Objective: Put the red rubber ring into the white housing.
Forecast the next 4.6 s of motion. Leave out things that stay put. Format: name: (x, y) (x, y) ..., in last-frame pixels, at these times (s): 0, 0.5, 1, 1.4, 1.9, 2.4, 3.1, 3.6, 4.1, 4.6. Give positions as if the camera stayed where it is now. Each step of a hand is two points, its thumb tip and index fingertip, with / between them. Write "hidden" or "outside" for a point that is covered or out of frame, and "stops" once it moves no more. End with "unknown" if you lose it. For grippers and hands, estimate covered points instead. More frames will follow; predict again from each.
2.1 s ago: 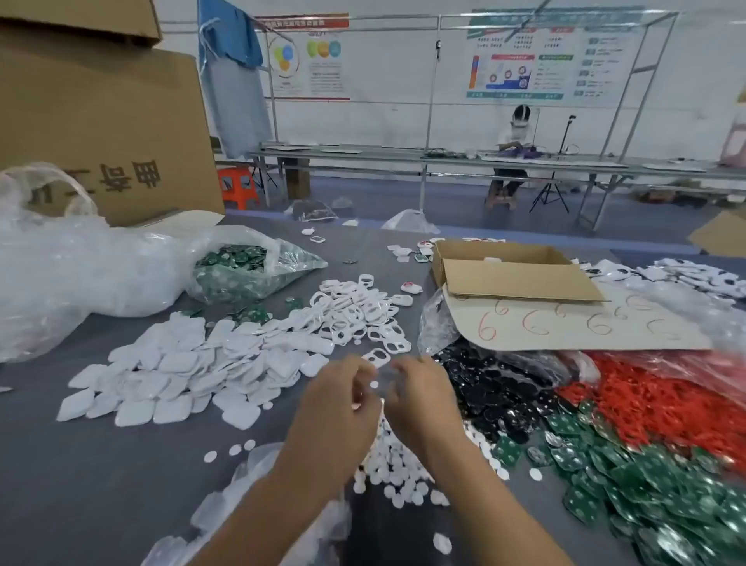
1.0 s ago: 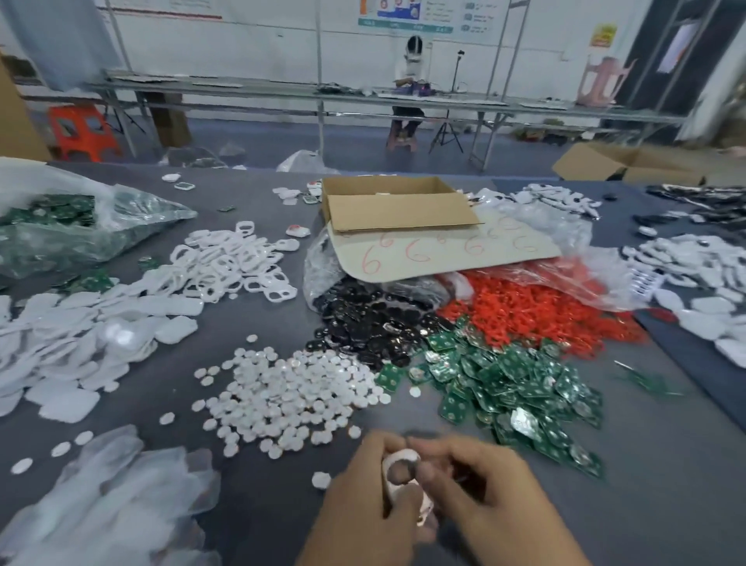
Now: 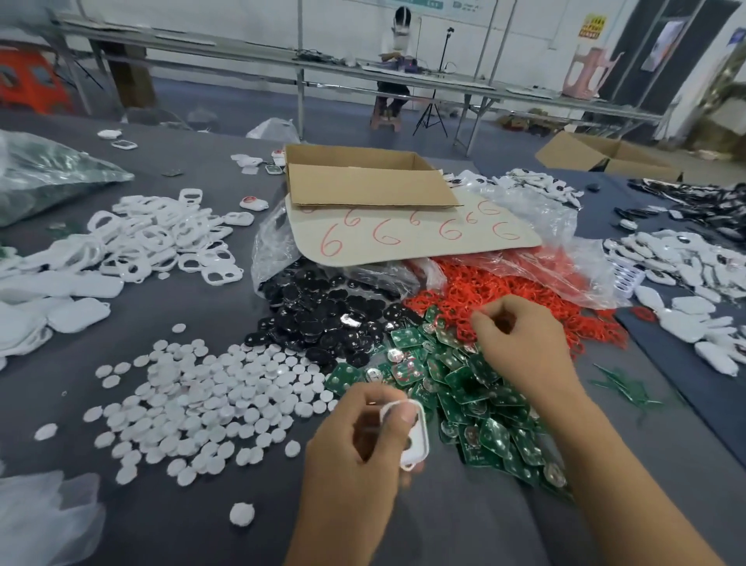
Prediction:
white housing with two holes: (406, 433) (348, 543) (348, 543) (348, 543) (348, 543) (348, 543) (353, 521) (352, 530) stops
red rubber ring: hidden (354, 449) (357, 464) (355, 469) (360, 458) (364, 446) (372, 469) (352, 505) stops
left hand: (409, 409)/(413, 408) (346, 474)/(349, 455) (345, 482)/(351, 453) (353, 491)/(354, 470) (344, 472)/(352, 460) (359, 468)/(350, 441) (369, 553)/(359, 487) outside/(350, 475) outside/(349, 501) (378, 561)/(355, 514)
right hand: (478, 315)/(475, 327) (359, 454)/(363, 480) (362, 476)/(354, 489) (365, 468)/(350, 470) (357, 480)/(343, 485) (377, 455)/(369, 430) (370, 493)/(365, 459) (350, 520)/(341, 502) (350, 544)/(344, 508) (340, 530)/(347, 495)

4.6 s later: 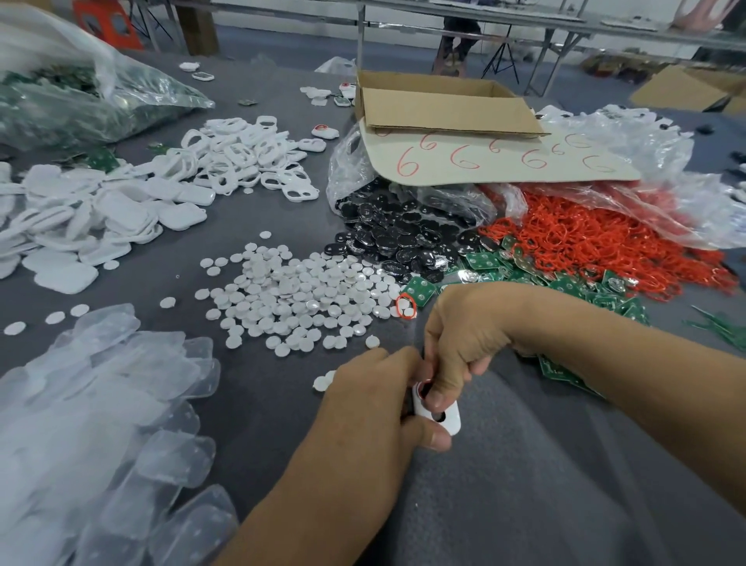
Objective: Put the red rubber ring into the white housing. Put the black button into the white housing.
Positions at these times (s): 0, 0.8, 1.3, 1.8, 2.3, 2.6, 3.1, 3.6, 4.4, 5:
white housing with two holes: (436, 407) (435, 407) (433, 407) (433, 405) (432, 406) (433, 406) (432, 406) (429, 388) (449, 407) (451, 406)
black oval button: hidden hidden hidden hidden hidden hidden hidden hidden (459, 339) (467, 356)
left hand: (455, 438)/(435, 396) (458, 435)/(440, 402) (455, 438)/(437, 388) (455, 439)/(434, 385) (449, 439)/(432, 388) (448, 439)/(432, 379) (454, 426)/(431, 381) (442, 417)/(441, 369) (440, 365)/(447, 335) (489, 466)/(451, 342)
right hand: (418, 410)/(424, 384) (445, 403)/(430, 391) (469, 405)/(444, 407) (451, 398)/(447, 404) (445, 399)/(432, 390) (437, 407)/(428, 383) (414, 393)/(427, 381) (404, 253)/(403, 234) (472, 364)/(456, 327) (471, 369)/(458, 341)

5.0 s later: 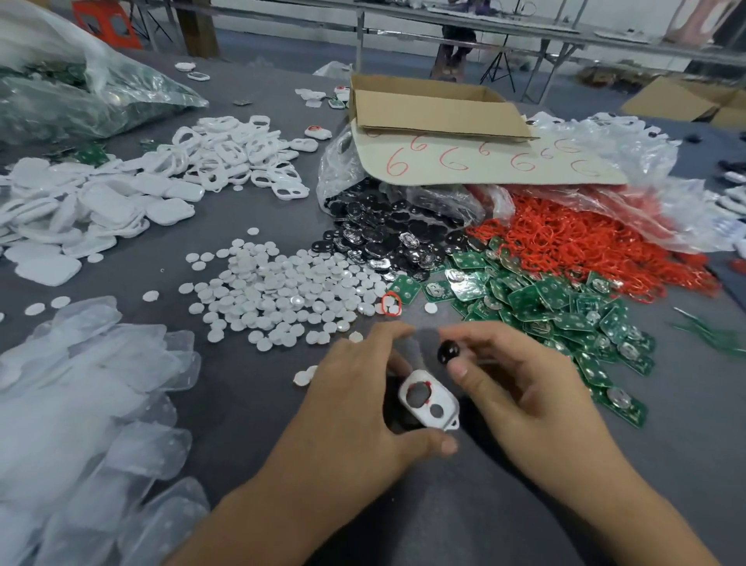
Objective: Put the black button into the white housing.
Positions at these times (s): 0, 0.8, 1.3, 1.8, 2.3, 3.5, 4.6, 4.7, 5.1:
white housing with two holes: (429, 400) (425, 397) (444, 405) (449, 409) (448, 409) (412, 432) (411, 405) stops
red rubber ring: (418, 393) (423, 383) (444, 388) (449, 392) (447, 392) (410, 417) (409, 393) (409, 393) hidden
black oval button: (448, 351) (427, 384) (443, 389) (448, 393) (446, 394) (411, 415) (410, 390) stops
small white round button: hidden hidden hidden hidden hidden hidden hidden (447, 400) (407, 414)
left hand: (466, 461)/(431, 337) (441, 438)/(429, 335) (422, 433)/(441, 348) (440, 430)/(459, 356) (438, 431)/(459, 364) (412, 403)/(391, 412) (406, 384)/(406, 382) stops
right hand: (452, 365)/(439, 336) (437, 405)/(425, 402) (429, 408)/(424, 366) (437, 409)/(440, 386) (432, 401)/(438, 396) (347, 339)/(349, 335) (473, 399)/(472, 403) (450, 398)/(453, 400) (409, 417)/(411, 415)

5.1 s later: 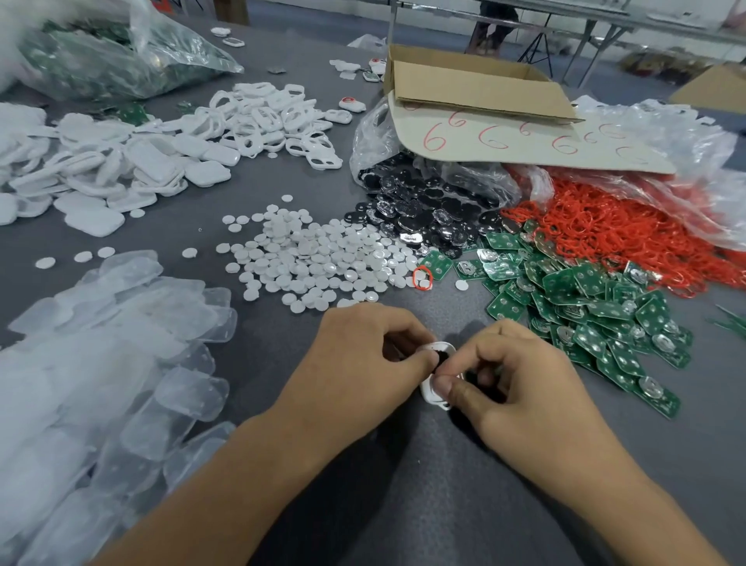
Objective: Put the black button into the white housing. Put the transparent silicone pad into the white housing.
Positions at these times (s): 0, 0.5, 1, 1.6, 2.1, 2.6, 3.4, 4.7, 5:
transparent silicone pad: hidden hidden hidden hidden hidden hidden hidden (442, 305) (443, 322)
left hand: (438, 354)/(442, 350) (434, 356)/(429, 356) (432, 355)/(431, 356) (439, 350)/(444, 343) (437, 346)/(441, 340) (335, 240)/(334, 194) (267, 272)/(286, 256) (436, 312)/(421, 265) (442, 332)/(431, 279)
right hand: (437, 387)/(441, 384) (432, 378)/(457, 381) (437, 381)/(467, 369) (433, 380)/(442, 360) (433, 366)/(436, 359) (607, 289)/(662, 236) (484, 316)/(480, 279) (464, 322)/(459, 308) (463, 317)/(464, 277)

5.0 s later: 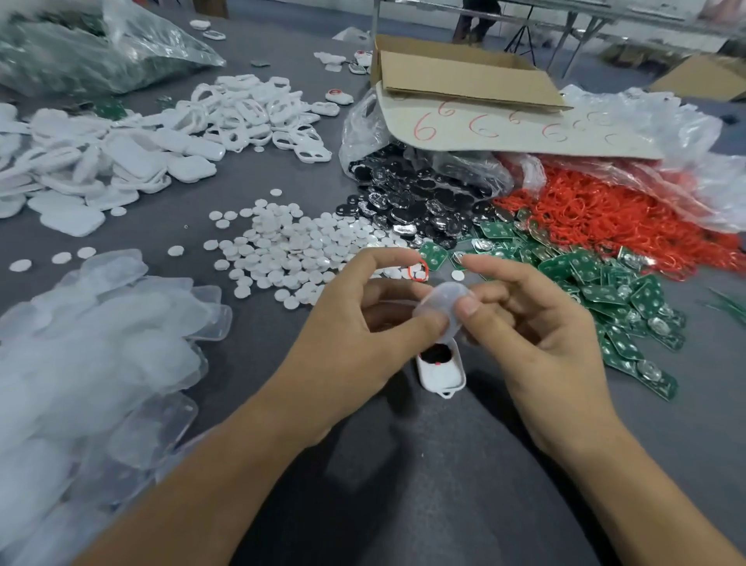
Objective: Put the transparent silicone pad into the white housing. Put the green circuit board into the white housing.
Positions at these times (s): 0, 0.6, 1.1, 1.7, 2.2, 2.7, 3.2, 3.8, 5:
transparent silicone pad: (442, 310) (454, 328) (442, 363) (441, 370) (442, 369) (443, 367) (443, 367) (443, 367) hidden
green circuit board: hidden hidden hidden hidden hidden hidden (449, 302) (442, 299) (447, 368)
left hand: (441, 321)/(427, 267) (470, 434)/(455, 278) (451, 413)/(449, 267) (452, 413)/(450, 280) (450, 414)/(452, 300) (464, 415)/(462, 299) (441, 326)/(441, 291) (436, 316)/(435, 289) (452, 421)/(455, 288)
right hand: (462, 305)/(462, 264) (476, 315)/(465, 311) (444, 339)/(434, 340) (434, 383)/(435, 373) (453, 336)/(454, 321) (566, 291)/(554, 285) (473, 299)/(455, 283) (466, 293)/(460, 272) (444, 349)/(444, 345)

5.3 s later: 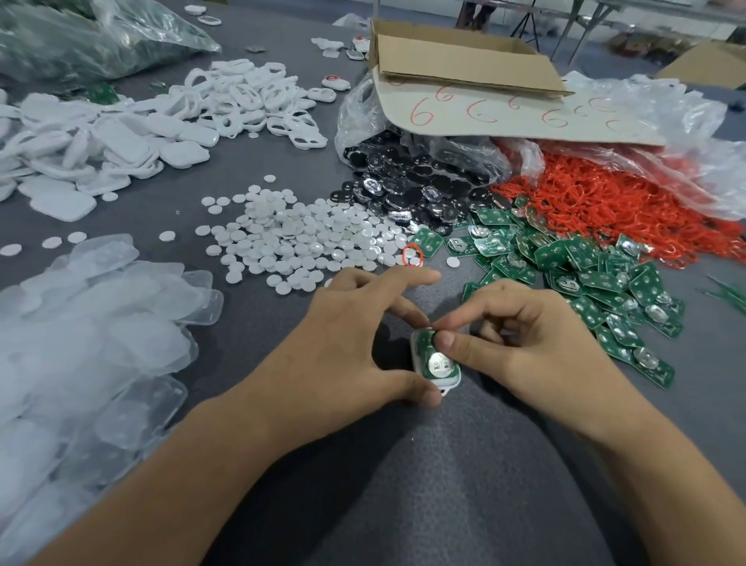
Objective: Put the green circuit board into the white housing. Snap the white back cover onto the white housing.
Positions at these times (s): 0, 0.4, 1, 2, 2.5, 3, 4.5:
white back cover: hidden hidden hidden hidden (45, 170) (405, 273) (481, 302)
left hand: (440, 403)/(443, 275) (441, 401)/(440, 277) (441, 397)/(439, 284) (142, 183)/(165, 166) (42, 179)/(36, 180) (424, 308)/(405, 292) (467, 327)/(464, 284)
right hand: (434, 341)/(439, 333) (432, 362)/(433, 345) (432, 369)/(426, 351) (141, 232)/(147, 220) (28, 171)/(52, 157) (432, 277)/(415, 242) (495, 297)/(503, 293)

